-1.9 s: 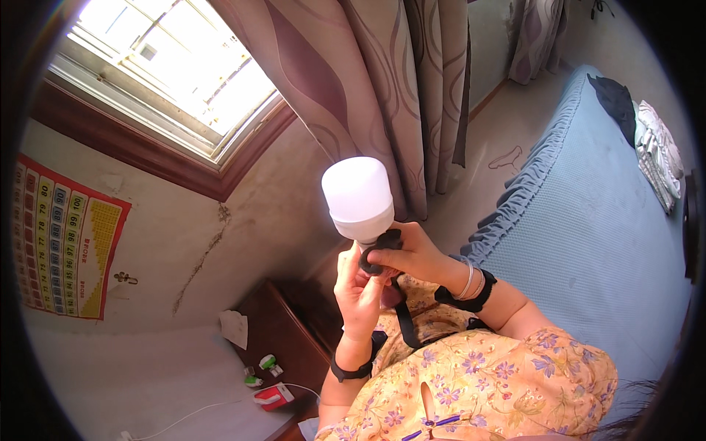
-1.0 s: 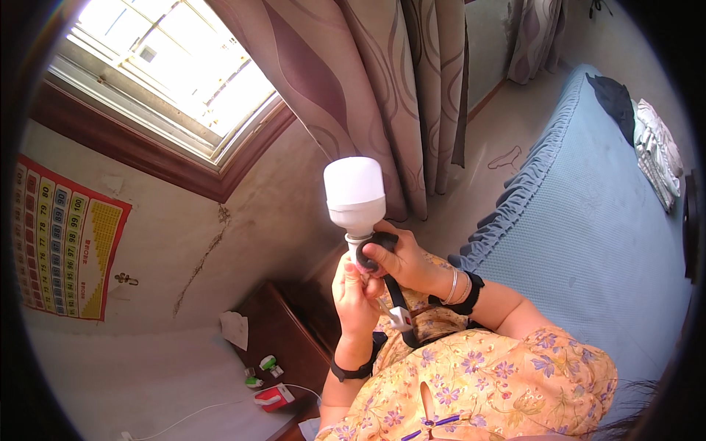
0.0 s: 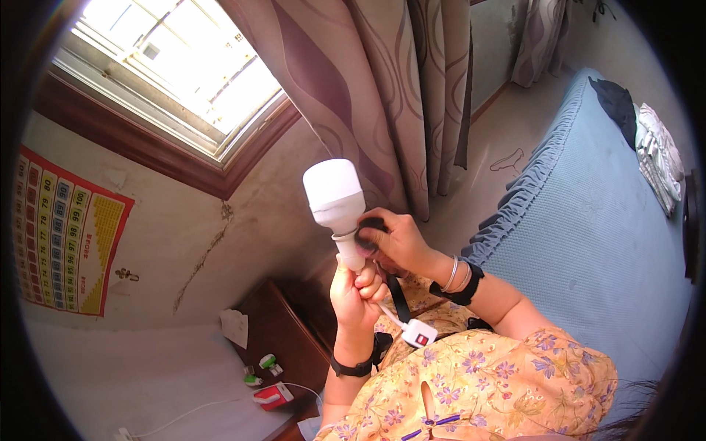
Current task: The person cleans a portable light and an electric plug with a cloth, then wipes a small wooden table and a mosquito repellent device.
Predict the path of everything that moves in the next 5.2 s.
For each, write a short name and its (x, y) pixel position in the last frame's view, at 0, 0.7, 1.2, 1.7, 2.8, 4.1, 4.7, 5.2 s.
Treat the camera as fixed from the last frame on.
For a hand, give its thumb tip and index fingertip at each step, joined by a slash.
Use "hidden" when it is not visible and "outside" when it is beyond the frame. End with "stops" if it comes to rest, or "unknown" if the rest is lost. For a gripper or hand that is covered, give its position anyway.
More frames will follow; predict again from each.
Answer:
white plug-in light bulb lamp: (341, 217) (330, 234) (335, 236) (359, 248) (390, 236) (366, 253) (369, 249) (370, 232)
pink and dark gray cloth: (375, 238) (357, 264) (396, 244) (402, 233) (406, 250) (410, 239) (388, 231) (390, 238)
left hand: (338, 257)/(357, 257) (342, 254)/(357, 255) (325, 259)/(361, 243) (380, 274)/(367, 250) (397, 265)/(370, 243) (374, 278)/(380, 260) (377, 268)/(391, 259) (378, 266)/(400, 255)
right hand: (359, 234)/(361, 227) (358, 245)/(355, 234) (378, 207)/(374, 218) (391, 237)/(393, 216) (403, 261)/(409, 245) (406, 228)/(417, 219) (381, 243)/(387, 189) (375, 260)/(380, 193)

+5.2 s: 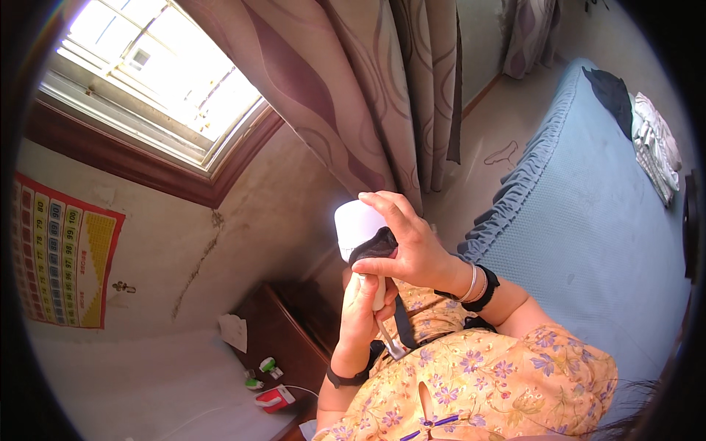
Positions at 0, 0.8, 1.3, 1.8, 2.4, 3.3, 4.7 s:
white plug-in light bulb lamp: (357, 238) (370, 253) (366, 240) (364, 270) (313, 249) (331, 251) (338, 251)
pink and dark gray cloth: (376, 246) (392, 229) (384, 246) (428, 221) (372, 259) (375, 240) (370, 212)
left hand: (366, 273)/(389, 260) (362, 280)/(390, 275) (394, 283)/(382, 270) (380, 290)/(376, 268) (319, 271)/(339, 250) (348, 272)/(352, 250) (351, 278)/(367, 257)
right hand: (362, 268)/(364, 199) (380, 224)/(382, 196) (368, 256)/(373, 208) (425, 154)/(419, 179) (379, 248)/(366, 224) (386, 234)/(378, 215) (355, 275)/(345, 250)

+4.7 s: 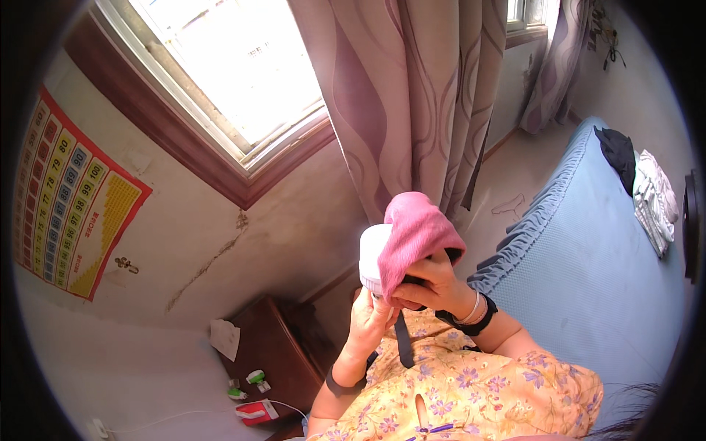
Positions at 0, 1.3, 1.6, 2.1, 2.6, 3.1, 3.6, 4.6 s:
white plug-in light bulb lamp: (372, 269) (400, 275) (408, 283) (420, 300) (369, 268) (387, 272) (389, 281) (391, 304)
pink and dark gray cloth: (416, 235) (435, 241) (432, 263) (422, 332) (450, 264) (420, 255) (424, 265) (456, 256)
left hand: (383, 295)/(396, 279) (402, 291)/(384, 269) (396, 293)/(388, 275) (400, 293)/(398, 278) (364, 282)/(379, 278) (398, 295)/(404, 289) (382, 300)/(408, 304) (399, 319)/(396, 290)
right hand: (392, 291)/(389, 266) (420, 267)/(428, 234) (420, 261)/(412, 252) (406, 290)/(394, 283) (475, 227)/(443, 227) (410, 260)/(413, 224) (417, 284)/(408, 229) (458, 228)/(436, 234)

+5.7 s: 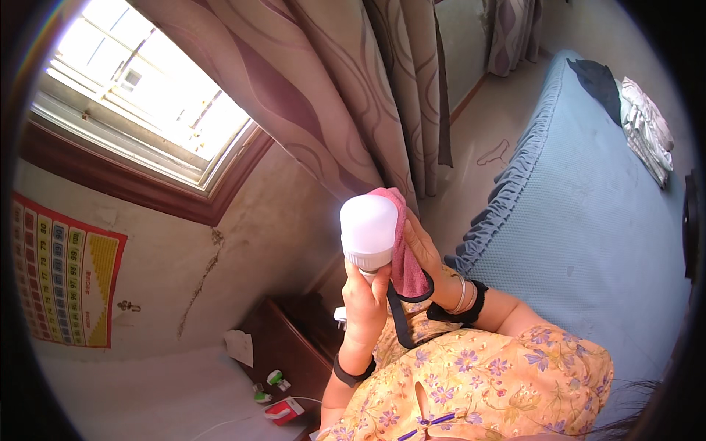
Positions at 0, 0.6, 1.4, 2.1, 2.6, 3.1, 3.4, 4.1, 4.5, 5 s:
white plug-in light bulb lamp: (368, 246) (369, 238) (370, 240) (371, 230) (372, 232) (376, 235) (372, 239) (380, 252) (376, 227) (381, 230)
pink and dark gray cloth: (405, 252) (399, 262) (400, 251) (394, 260) (395, 259) (399, 251) (398, 256) (406, 246) (397, 240) (400, 234)
left hand: (383, 263)/(364, 246) (385, 275)/(363, 248) (386, 264)/(359, 250) (387, 269)/(364, 253) (393, 273)/(374, 253) (396, 277)/(387, 255) (396, 274)/(387, 261) (377, 285)/(399, 273) (384, 265)/(370, 248) (371, 257)/(388, 249)
right hand: (402, 228)/(380, 204) (373, 256)/(366, 212) (409, 257)/(382, 216) (376, 249)/(373, 211) (379, 247)/(376, 214) (390, 247)/(381, 203) (382, 248)/(372, 214) (404, 254)/(371, 211) (375, 248)/(383, 206) (394, 245)/(392, 191)

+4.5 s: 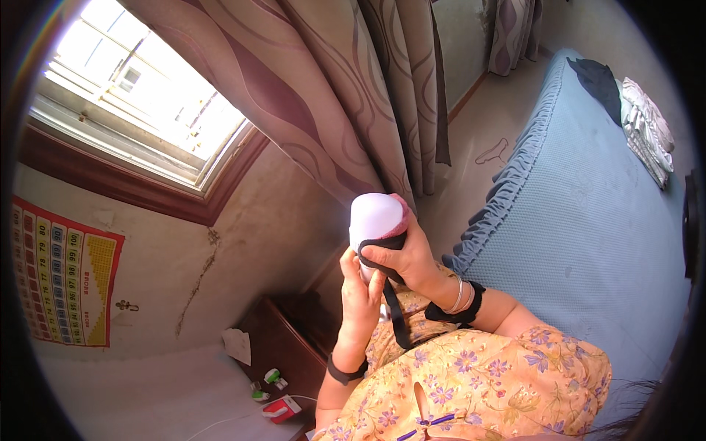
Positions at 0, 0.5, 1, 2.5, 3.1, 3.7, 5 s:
white plug-in light bulb lamp: (370, 229) (374, 232) (376, 218) (369, 218) (369, 236) (356, 239) (380, 264)
pink and dark gray cloth: (389, 243) (393, 237) (392, 239) (383, 234) (396, 242) (403, 235) (421, 219)
left hand: (378, 267)/(364, 250) (364, 259)/(381, 251) (374, 254)/(369, 236) (368, 246)/(375, 239) (353, 249)/(384, 251) (337, 253)/(378, 265) (347, 270)/(354, 254)
right hand: (367, 251)/(376, 209) (387, 248)/(386, 193) (371, 242)/(385, 195) (368, 241)/(379, 203) (386, 238)/(373, 203) (401, 213)/(382, 216) (429, 201)/(407, 202)

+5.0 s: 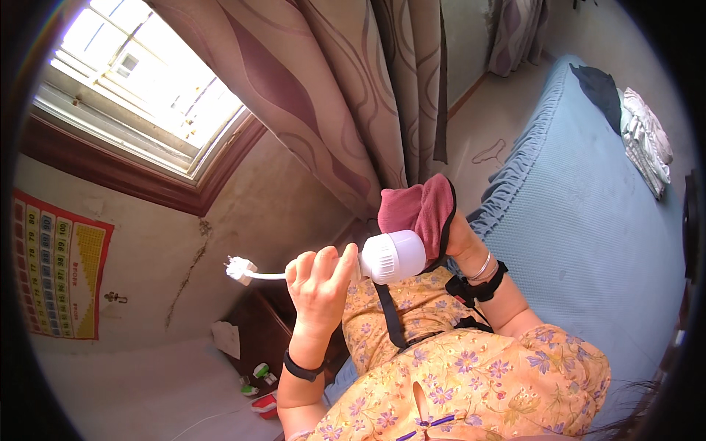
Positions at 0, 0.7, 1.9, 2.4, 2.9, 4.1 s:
white plug-in light bulb lamp: (378, 260) (381, 289) (375, 231) (383, 249) (387, 239) (351, 216)
pink and dark gray cloth: (420, 215) (411, 272) (437, 224) (433, 201) (435, 246) (391, 262)
left hand: (343, 265)/(351, 249) (358, 268)/(361, 265) (380, 260)/(360, 240) (383, 262)/(368, 243) (383, 266)/(361, 246) (352, 240)/(331, 223)
right hand: (429, 198)/(406, 197) (378, 256)/(370, 257) (398, 276)/(385, 247) (383, 237)/(381, 210) (395, 279)/(389, 272) (387, 274)/(367, 242)

